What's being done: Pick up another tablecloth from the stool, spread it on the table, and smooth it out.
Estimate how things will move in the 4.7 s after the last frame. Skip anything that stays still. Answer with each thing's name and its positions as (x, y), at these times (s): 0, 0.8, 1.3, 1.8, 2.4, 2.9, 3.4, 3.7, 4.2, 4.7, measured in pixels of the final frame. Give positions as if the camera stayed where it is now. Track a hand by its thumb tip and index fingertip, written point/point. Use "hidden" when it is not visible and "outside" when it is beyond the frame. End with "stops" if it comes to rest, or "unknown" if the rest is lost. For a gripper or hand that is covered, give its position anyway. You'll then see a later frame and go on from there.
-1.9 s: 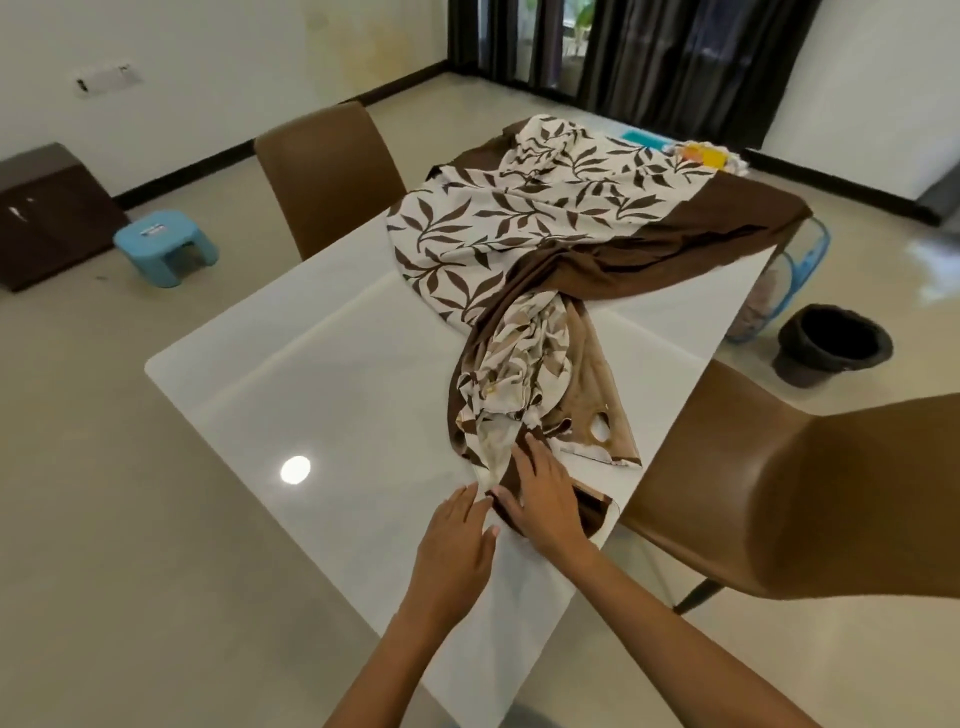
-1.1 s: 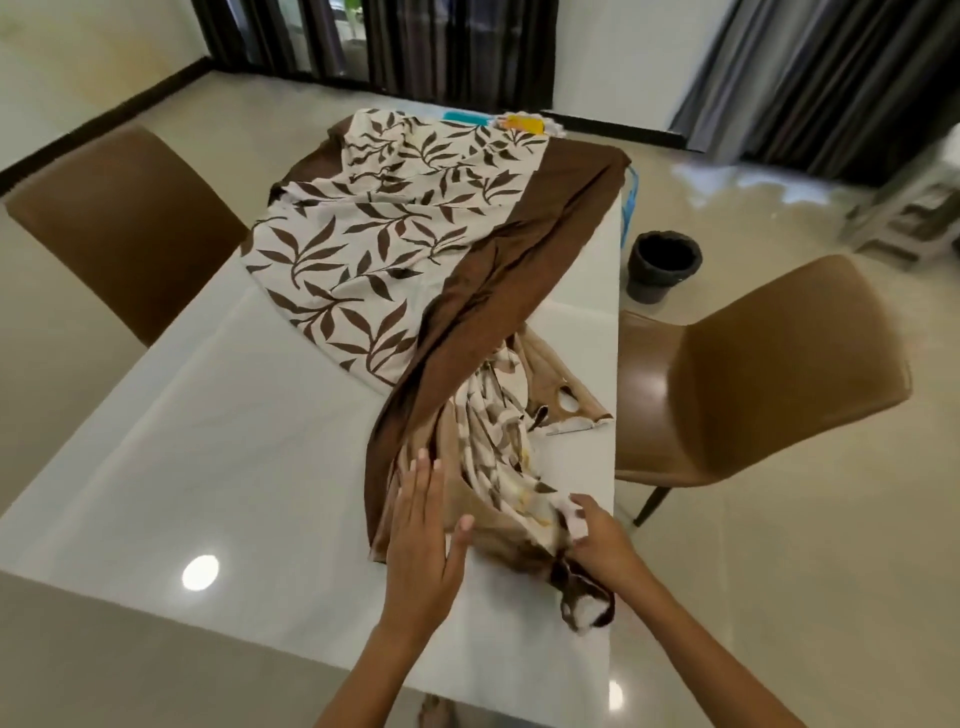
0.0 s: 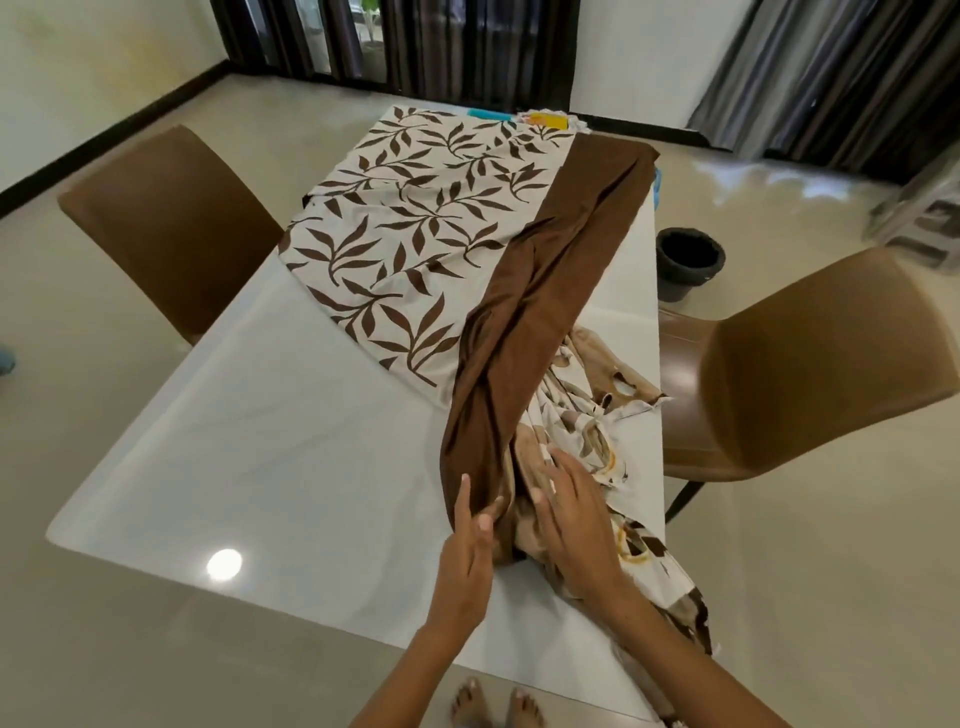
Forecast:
brown and white leaf-patterned tablecloth: (480, 293) (437, 233) (442, 194) (458, 211) (420, 190) (443, 224) (436, 227) (423, 215) (474, 217) (460, 212)
left hand: (494, 516)/(469, 473) (310, 348)/(308, 329) (348, 294)/(344, 271) (368, 292)/(367, 273) (379, 271)/(368, 251) (365, 297)/(368, 274) (340, 314)/(335, 318) (337, 341)/(333, 333) (350, 306)/(353, 299) (380, 292)/(381, 279)
right hand: (536, 496)/(538, 463) (354, 342)/(360, 317) (456, 225)/(452, 221) (453, 284)/(450, 275) (392, 244)/(385, 246) (473, 291)/(495, 276) (495, 268)/(517, 252) (343, 334)/(379, 299) (522, 254)/(543, 251) (442, 264)/(451, 269)

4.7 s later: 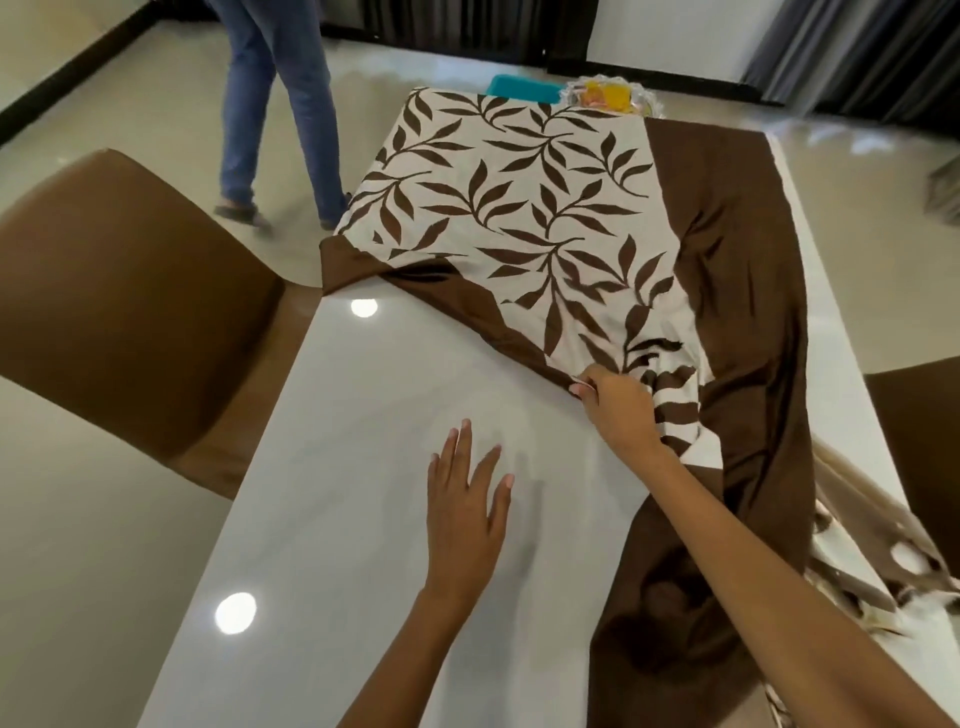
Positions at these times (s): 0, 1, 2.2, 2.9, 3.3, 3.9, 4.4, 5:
brown and white leaf-patterned tablecloth: (600, 300) (576, 335) (531, 349) (549, 394) (576, 422) (650, 471) (623, 423) (599, 353)
left hand: (508, 472)/(498, 438) (489, 567)/(478, 563) (465, 542)/(456, 502) (532, 625)/(509, 544) (677, 721)/(631, 616) outside/(582, 664) (587, 675)/(610, 625) (729, 565)/(708, 487)
right hand: (575, 384)/(587, 389) (642, 366)/(672, 353) (681, 378)/(705, 358) (808, 659)/(841, 608) outside/(838, 718) outside/(821, 721) outside/(722, 619) (763, 484)/(765, 452)

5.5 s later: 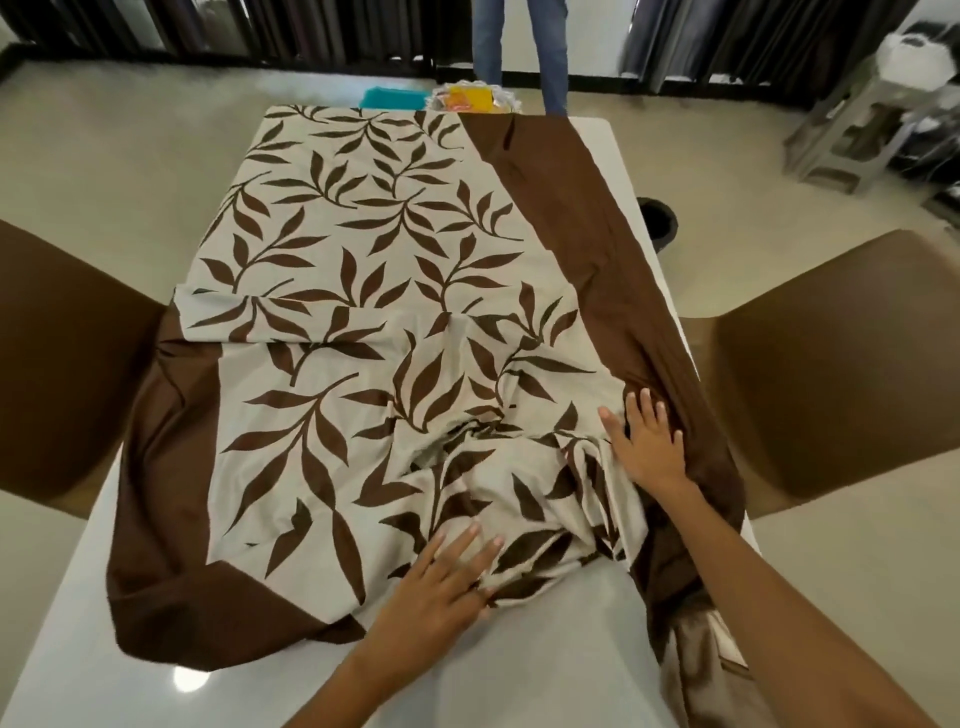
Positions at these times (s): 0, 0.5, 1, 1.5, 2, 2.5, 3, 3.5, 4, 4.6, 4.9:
brown and white leaf-patterned tablecloth: (413, 338) (427, 367) (429, 390) (426, 426) (425, 447) (463, 478) (498, 499) (472, 457) (497, 518) (456, 504) (480, 525)
left hand: (483, 598)/(493, 582) (392, 531)/(358, 484) (404, 617)/(377, 561) (510, 658)/(476, 580) outside/(570, 667) outside (634, 630)/(626, 617) outside/(663, 721) outside outside outside
right hand: (603, 413)/(630, 396) (602, 478)/(623, 438) (662, 550)/(671, 502) (616, 647)/(631, 579) outside/(658, 668) outside (699, 723)/(698, 658) (723, 628)/(711, 612) (788, 725)/outside outside outside

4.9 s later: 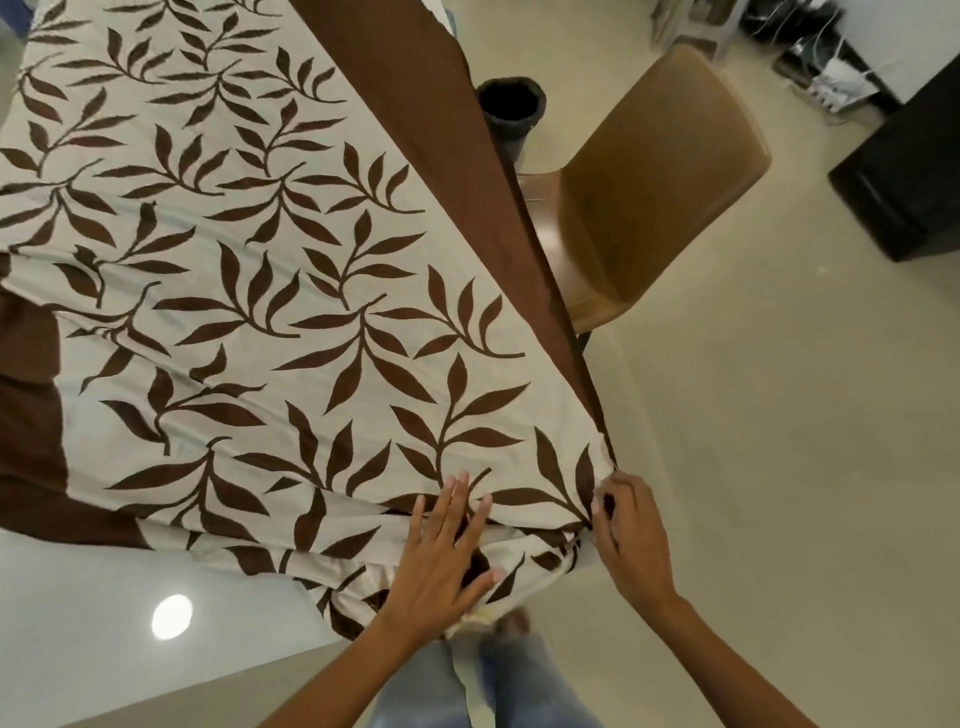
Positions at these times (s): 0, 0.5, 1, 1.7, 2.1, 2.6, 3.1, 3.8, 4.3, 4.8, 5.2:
brown and white leaf-patterned tablecloth: (278, 285) (321, 311) (337, 339) (328, 323) (315, 323) (304, 310) (332, 279) (341, 237) (279, 166) (279, 118) (288, 92)
left hand: (504, 565)/(484, 494) (535, 570)/(544, 526) (538, 575)/(516, 521) (511, 592)/(445, 518) (462, 572)/(416, 517) (445, 450)/(396, 421) (478, 358)/(437, 337) (469, 253)/(426, 249) (417, 131)/(378, 134) (392, 87)/(365, 81) (392, 73)/(366, 60)
right hand: (598, 496)/(596, 492) (561, 549)/(585, 534) (614, 564)/(616, 559) (511, 477)/(502, 435) (506, 453)/(505, 412) (479, 373)/(486, 342) (482, 295)/(482, 256) (484, 236)/(468, 226) (410, 119)/(398, 98) (348, 33)/(342, 18) (355, 10)/outside

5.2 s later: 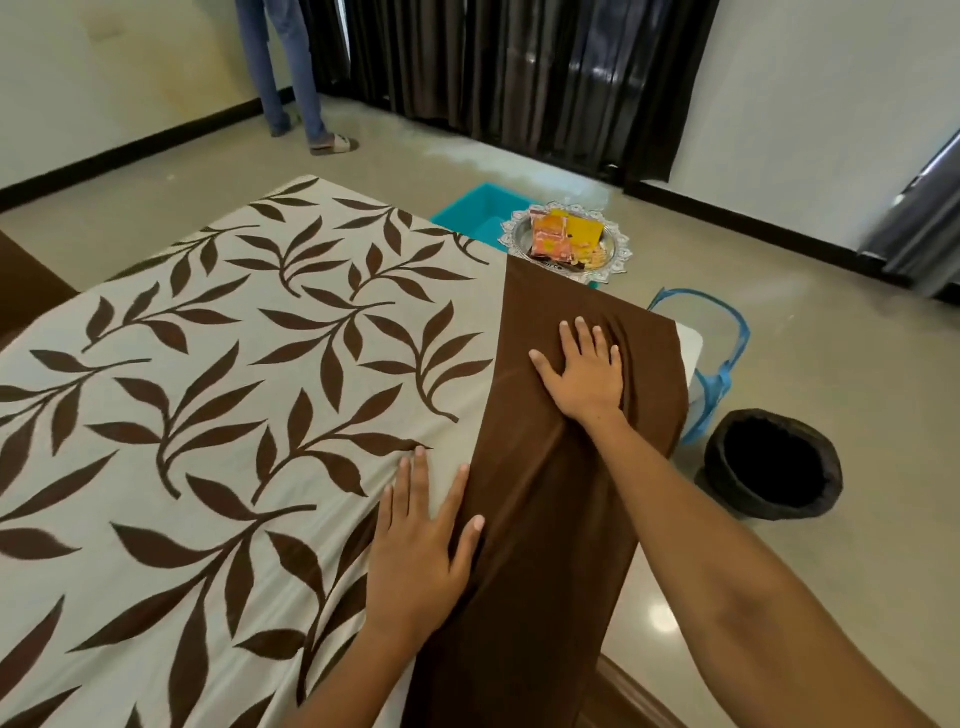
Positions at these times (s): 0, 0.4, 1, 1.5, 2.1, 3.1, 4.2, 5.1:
brown and white leaf-patterned tablecloth: (307, 443) (327, 440) (269, 501) outside outside hidden outside outside
left hand: (474, 515)/(460, 460) (524, 528)/(506, 467) (490, 689)/(479, 598) outside unknown
right hand: (537, 351)/(567, 322) (595, 363)/(630, 338) (537, 476)/(587, 438) outside unknown

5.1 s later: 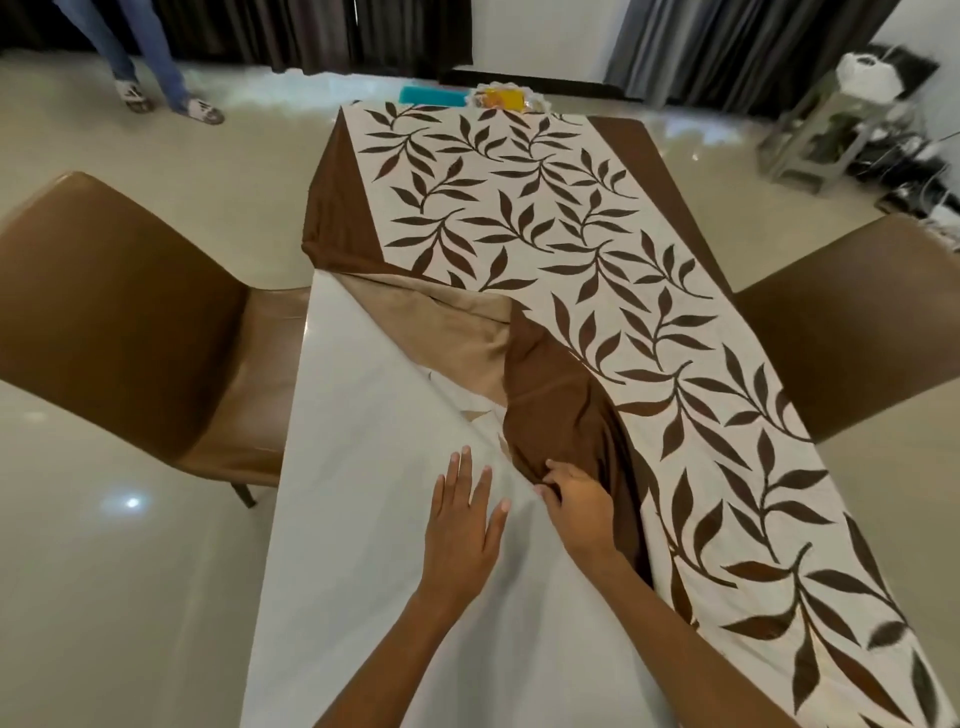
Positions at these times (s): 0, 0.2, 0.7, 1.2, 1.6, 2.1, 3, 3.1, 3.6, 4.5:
brown and white leaf-patterned tablecloth: (600, 345) (608, 336) (617, 342) (535, 386) (512, 428) (545, 491) (529, 480) (530, 480) (522, 485) (528, 523)
left hand: (505, 497)/(486, 454) (515, 465)/(500, 435) (497, 486)/(501, 487) (196, 711)/(207, 710) outside outside outside/(325, 711) outside outside outside
right hand: (541, 481)/(544, 473) (556, 472)/(555, 461) (587, 476)/(579, 464) (499, 523)/(525, 483) (462, 586)/(492, 537) (475, 713)/(488, 618) outside/(511, 674) outside/(510, 680) outside/(510, 678) outside/(504, 683)

